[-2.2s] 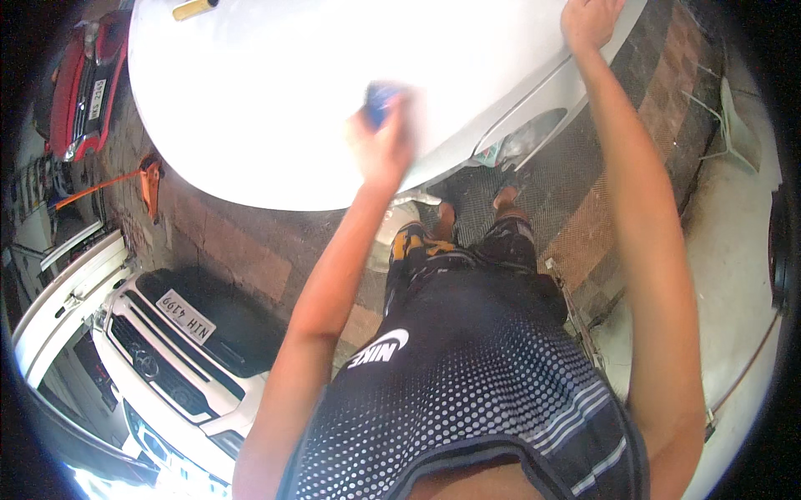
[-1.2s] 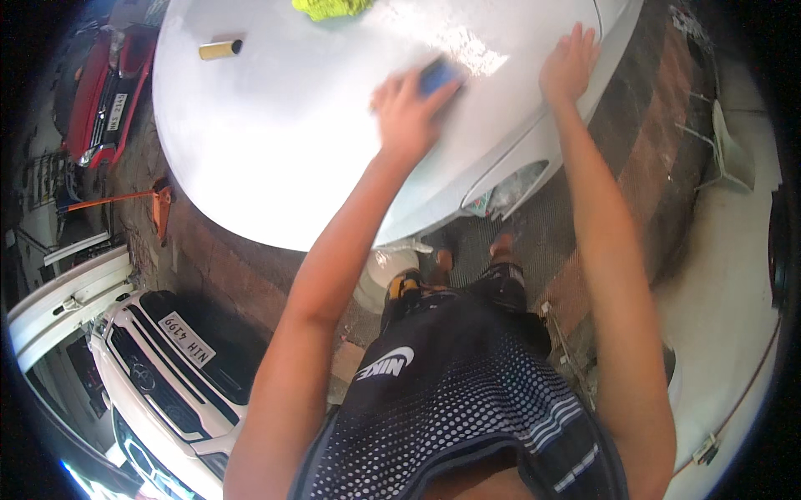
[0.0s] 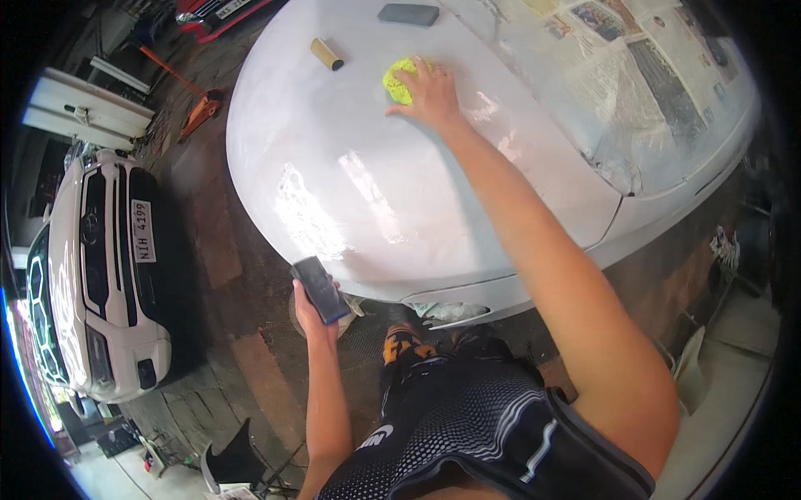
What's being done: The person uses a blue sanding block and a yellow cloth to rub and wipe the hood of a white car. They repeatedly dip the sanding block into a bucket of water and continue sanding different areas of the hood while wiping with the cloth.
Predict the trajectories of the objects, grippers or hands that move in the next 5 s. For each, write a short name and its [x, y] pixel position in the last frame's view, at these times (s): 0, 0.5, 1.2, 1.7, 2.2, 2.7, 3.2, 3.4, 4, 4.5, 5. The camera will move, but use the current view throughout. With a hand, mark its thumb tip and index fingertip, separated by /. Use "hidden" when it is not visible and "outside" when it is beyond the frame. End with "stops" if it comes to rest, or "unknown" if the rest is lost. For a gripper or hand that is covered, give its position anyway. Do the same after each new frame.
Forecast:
blue sanding block: [319, 290] [383, 235] [400, 124] [418, 134] [475, 173] [446, 163] [351, 139] [478, 176] [322, 150] [352, 154] [470, 175]
yellow cloth: [405, 81] [448, 133] [541, 193] [536, 197] [543, 199] [543, 200] [548, 197] [556, 197] stops
left hand: [296, 278]/[316, 269] [390, 240]/[382, 219] [434, 120]/[427, 109] [445, 124]/[432, 119] [485, 157]/[477, 148] [470, 159]/[462, 152] [384, 118]/[374, 117] [497, 167]/[490, 152] [354, 124]/[345, 126] [371, 140]/[361, 139] [475, 155]/[473, 144]
right hand: [393, 110]/[396, 68] [438, 147]/[450, 119] [540, 221]/[553, 187] [543, 211]/[550, 186] [546, 210]/[551, 184] [549, 208]/[554, 183] [545, 216]/[555, 183] [553, 213]/[564, 181] stops

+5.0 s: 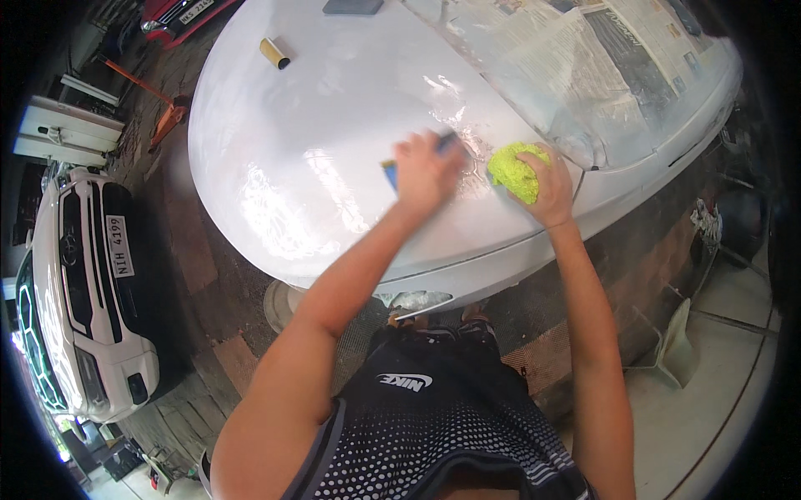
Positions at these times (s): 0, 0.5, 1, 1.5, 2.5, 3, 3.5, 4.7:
blue sanding block: [421, 159] [402, 146] [248, 181] [301, 168] [362, 171] [257, 179] [283, 176] [340, 267]
left hand: [425, 138]/[422, 127] [416, 143]/[416, 138] [301, 150]/[297, 154] [325, 151]/[319, 154] [387, 177]/[387, 169] [307, 159]/[303, 159] [302, 158]/[297, 160] [306, 257]/[306, 253]
right hand: [510, 186]/[522, 153] [513, 187]/[525, 153] [520, 185]/[530, 153] [518, 185]/[529, 152] [518, 181]/[530, 148] [518, 182]/[529, 149] [515, 181]/[526, 148] [500, 176]/[509, 142]

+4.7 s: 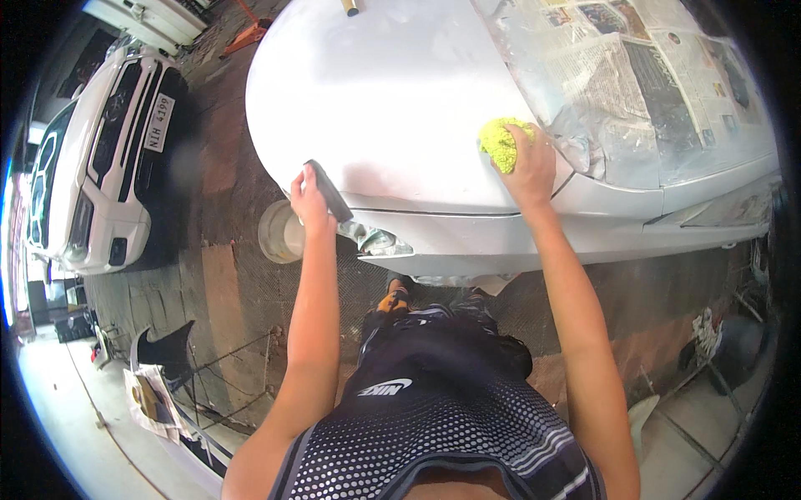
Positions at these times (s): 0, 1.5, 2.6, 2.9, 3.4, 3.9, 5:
blue sanding block: [329, 191] [434, 177] [435, 146] [283, 150] [318, 151] [526, 121] [478, 139]
yellow cloth: [503, 144] [403, 87] [403, 85] [451, 117] [409, 68] [432, 62] [432, 62]
left hand: [304, 168]/[307, 169] [423, 195]/[431, 150] [438, 166]/[451, 149] [290, 164]/[292, 146] [317, 162]/[324, 147] [507, 139]/[528, 140] [482, 146]/[495, 140]
right hand: [496, 159]/[509, 124] [425, 173]/[435, 172] [374, 114]/[388, 76] [450, 133]/[464, 106] [408, 88]/[438, 57] [566, 168]/[591, 177] [564, 177]/[574, 174]

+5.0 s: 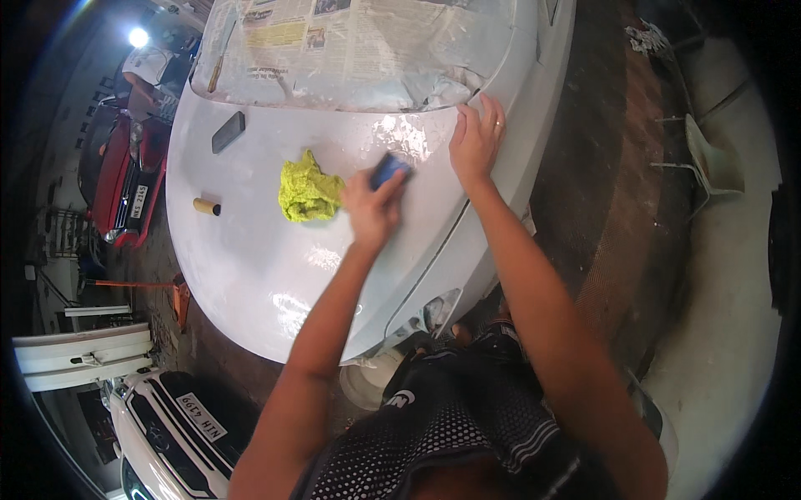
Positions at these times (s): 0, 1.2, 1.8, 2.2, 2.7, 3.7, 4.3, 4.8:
blue sanding block: [386, 176] [302, 142] [355, 143] [298, 144] [348, 136] [298, 160] [301, 161] [317, 147]
left hand: [394, 175]/[394, 162] [317, 136]/[305, 130] [348, 141]/[348, 134] [317, 136]/[314, 132] [340, 127]/[336, 125] [323, 154]/[319, 147] [329, 159]/[328, 150] [325, 140]/[323, 135]
right hand: [458, 115]/[459, 104] [429, 128]/[429, 122] [436, 129]/[437, 125] [435, 132]/[436, 127] [436, 125]/[438, 121] stops

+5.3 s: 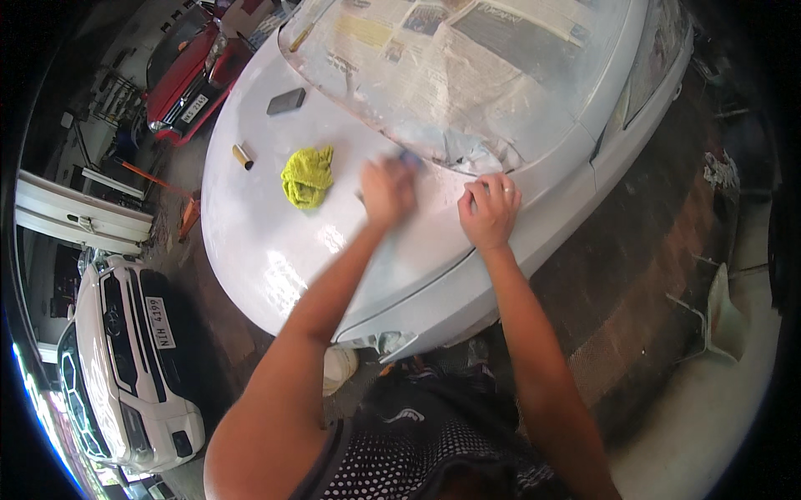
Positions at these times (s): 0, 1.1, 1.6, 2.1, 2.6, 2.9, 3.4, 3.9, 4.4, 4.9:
blue sanding block: [398, 170] [254, 355] [250, 314] [314, 321] [316, 281] [342, 229] [346, 243] [335, 228] [456, 179] [399, 165]
yellow cloth: [307, 177] [308, 154] [263, 166] stops
left hand: [393, 162]/[392, 155] [245, 346]/[239, 345] [250, 310]/[237, 297] [308, 334]/[283, 301] [311, 309]/[301, 276] [274, 225]/[269, 201] [262, 204]/[264, 188] stops
right hand: [471, 192]/[471, 188] [294, 174]/[302, 136] [260, 309]/[263, 296] [320, 313]/[321, 309] [299, 277]/[332, 268] [328, 233]/[351, 225] [329, 240]/[370, 246] [327, 236]/[336, 223] [440, 180]/[459, 177] [383, 173]/[391, 163]

